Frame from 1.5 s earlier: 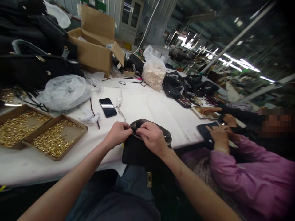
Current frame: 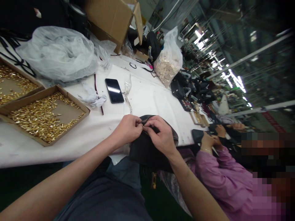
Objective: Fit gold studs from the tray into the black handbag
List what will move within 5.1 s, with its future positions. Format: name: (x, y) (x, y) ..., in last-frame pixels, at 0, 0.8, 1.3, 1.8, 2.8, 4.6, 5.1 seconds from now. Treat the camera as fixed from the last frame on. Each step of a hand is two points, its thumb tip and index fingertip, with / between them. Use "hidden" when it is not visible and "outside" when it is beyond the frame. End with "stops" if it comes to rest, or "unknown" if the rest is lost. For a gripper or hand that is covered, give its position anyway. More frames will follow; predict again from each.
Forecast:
black handbag: (151, 147) (152, 149) (155, 151) (156, 154) (157, 157) hidden hidden
left hand: (140, 126)/(139, 131) (141, 127)/(143, 133) (142, 129)/(144, 135) (143, 131)/(145, 133) (147, 135)/(148, 134) unknown
right hand: (148, 126)/(146, 128) (147, 128)/(148, 125) (147, 130)/(148, 128) (148, 135)/(147, 132) (151, 139)/(148, 137) unknown

